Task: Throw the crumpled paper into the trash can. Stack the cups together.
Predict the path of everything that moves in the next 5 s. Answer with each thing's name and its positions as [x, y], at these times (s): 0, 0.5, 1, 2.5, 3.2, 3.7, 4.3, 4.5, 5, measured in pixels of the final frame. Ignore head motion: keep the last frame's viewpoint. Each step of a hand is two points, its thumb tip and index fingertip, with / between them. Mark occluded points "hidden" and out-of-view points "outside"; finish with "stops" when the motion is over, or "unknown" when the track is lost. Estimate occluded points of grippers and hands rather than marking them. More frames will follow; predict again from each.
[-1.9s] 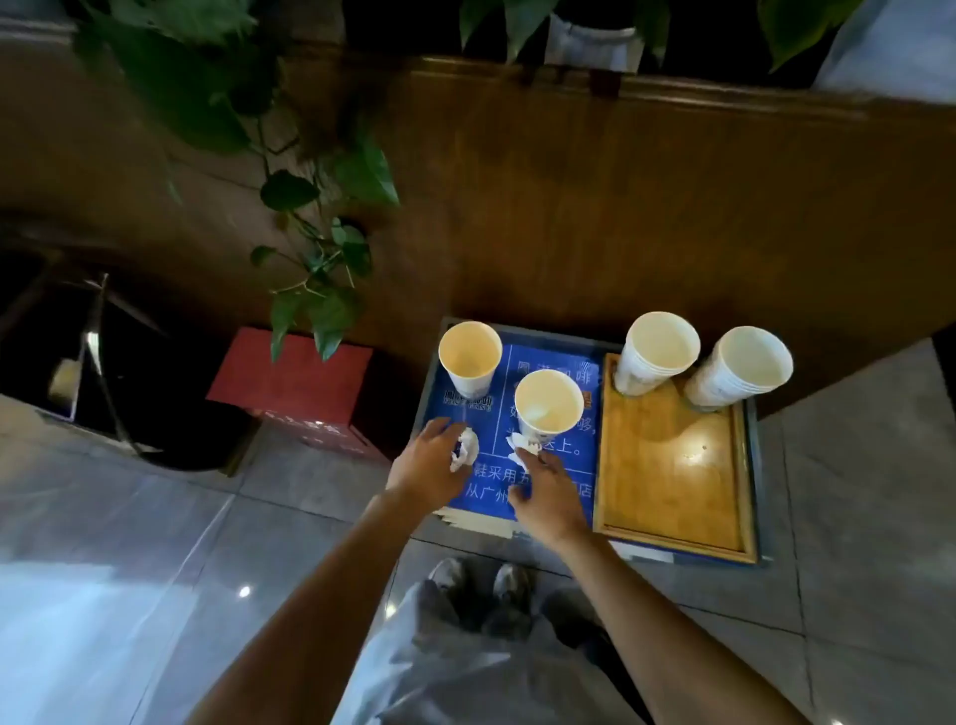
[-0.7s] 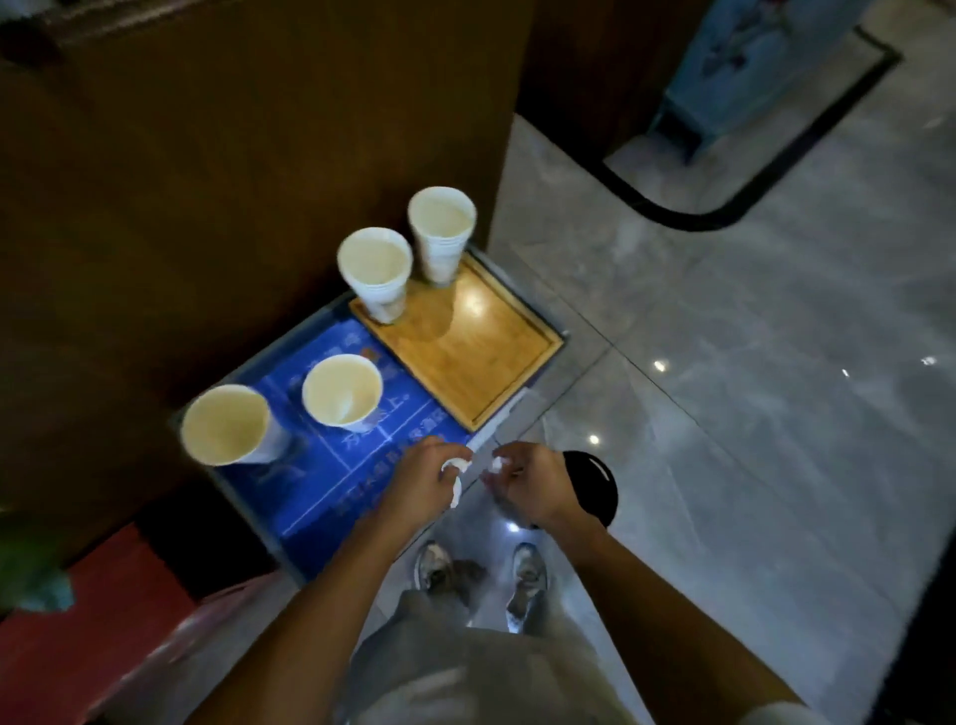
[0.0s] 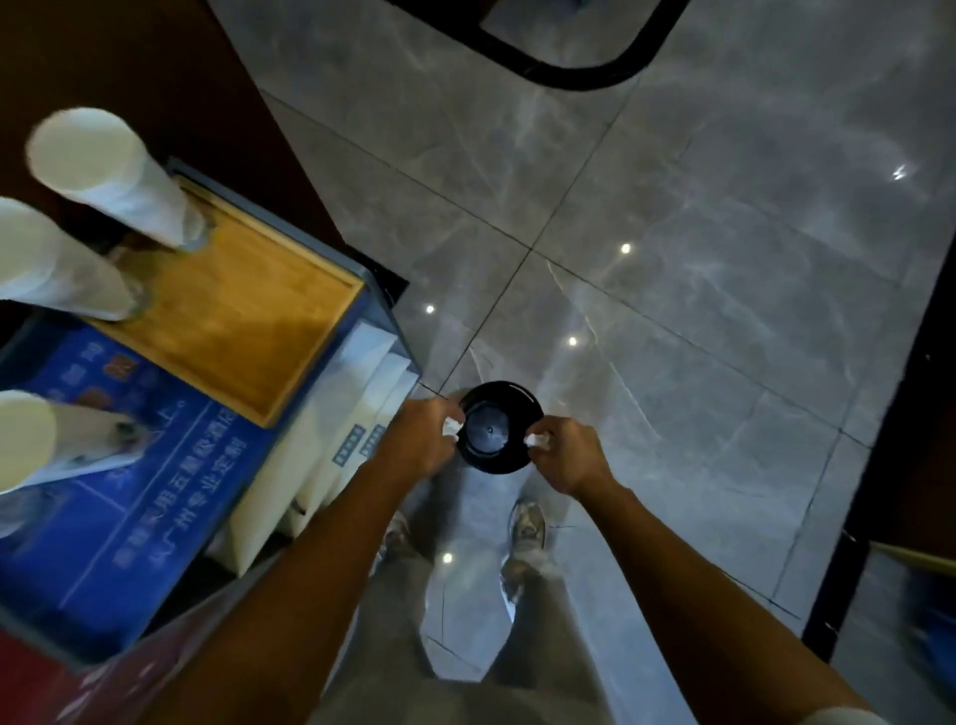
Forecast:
crumpled white paper: [451, 428] [489, 429] [492, 435] hidden hidden hidden hidden hidden hidden
left hand: [452, 435]/[460, 428] [484, 432]/[493, 424] [489, 442]/[492, 434] [487, 451]/[483, 432] [498, 492]/[487, 485] [456, 673]/[435, 656] [286, 693]/[295, 697] [255, 702]/[261, 718] [47, 592]/[67, 542]
right hand: [534, 450]/[530, 435] [542, 446]/[535, 440] [518, 444]/[514, 434] [500, 443]/[501, 429] [529, 496]/[539, 481] [554, 625]/[565, 620] [448, 656]/[457, 636] [399, 619]/[417, 602] [160, 516]/[202, 454]

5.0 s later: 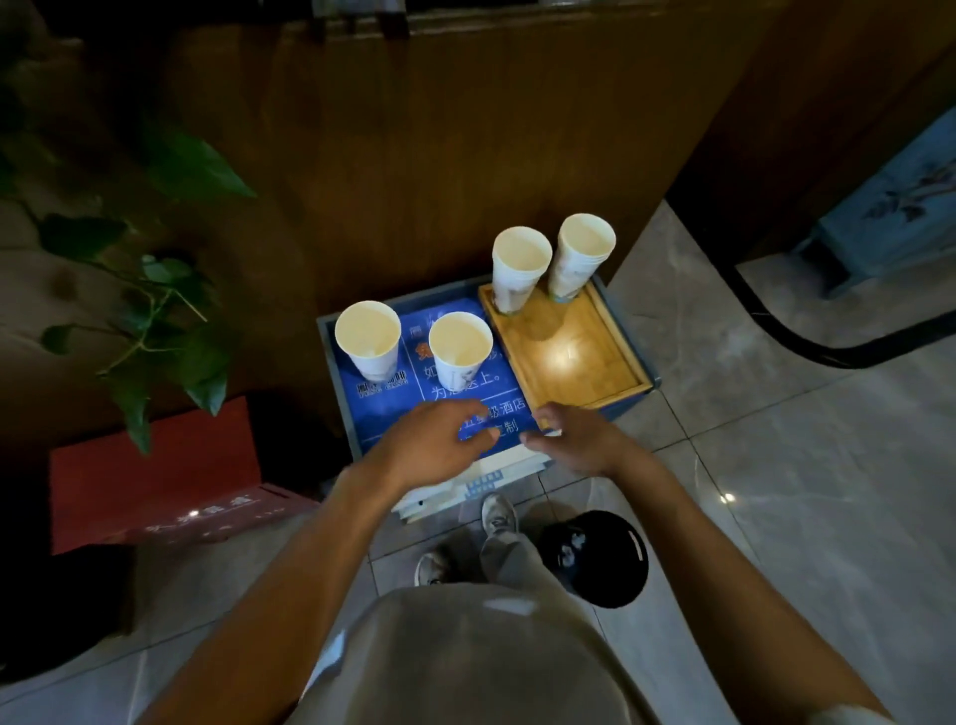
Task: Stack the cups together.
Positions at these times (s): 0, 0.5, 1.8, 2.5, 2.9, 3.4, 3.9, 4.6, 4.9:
white paper cup: [370, 338] [370, 338] [370, 338] [370, 338] [370, 338] [370, 338] [370, 338] [370, 338] [388, 362]
white paper cup: [460, 348] [460, 348] [460, 348] [460, 348] [460, 348] [460, 348] [460, 348] [460, 348] [456, 376]
stack of white paper cups: [518, 266] [518, 266] [516, 266] [457, 218] [366, 208] [344, 268] [361, 312] [373, 340] [377, 344]
stack of white paper cups: [580, 254] [580, 254] [565, 263] [535, 208] [485, 197] [470, 266] [466, 312] [462, 341] [458, 353]
left hand: [497, 432]/[489, 413] [558, 266]/[540, 248] [545, 282]/[531, 234] [485, 233]/[463, 157] [393, 234]/[361, 123] [365, 297]/[345, 205] [378, 338]/[361, 269] [392, 363]/[374, 301] [398, 366]/[380, 307]
right hand: [520, 434]/[533, 416] [568, 260]/[578, 243] [570, 272]/[568, 222] [535, 215]/[540, 149] [476, 216]/[482, 118] [454, 287]/[457, 207] [455, 330]/[453, 260] [454, 358]/[447, 298] [456, 373]/[447, 311]

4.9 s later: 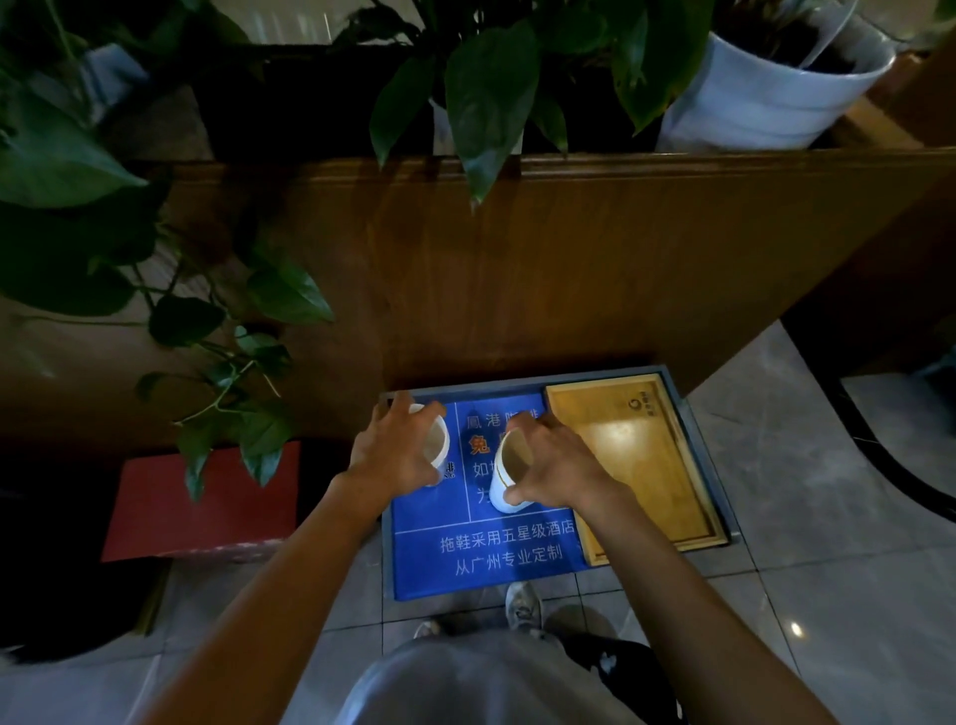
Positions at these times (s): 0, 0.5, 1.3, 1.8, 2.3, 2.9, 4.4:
stack of white paper cups: [432, 441] [441, 440] [431, 407] [423, 393] stops
stack of white paper cups: [512, 465] [505, 466] [486, 409] [464, 387] [460, 382] [463, 387] [466, 387]
left hand: [447, 479]/[441, 410] [450, 482]/[452, 411] [446, 447]/[440, 384] [428, 435]/[428, 372] [430, 431]/[423, 366] [429, 430]/[424, 366] [427, 432]/[431, 353]
right hand: [505, 501]/[508, 426] [491, 515]/[500, 431] [477, 447]/[483, 379] [454, 419]/[462, 357] [443, 418]/[463, 360] [447, 422]/[465, 359] [461, 430]/[458, 346]

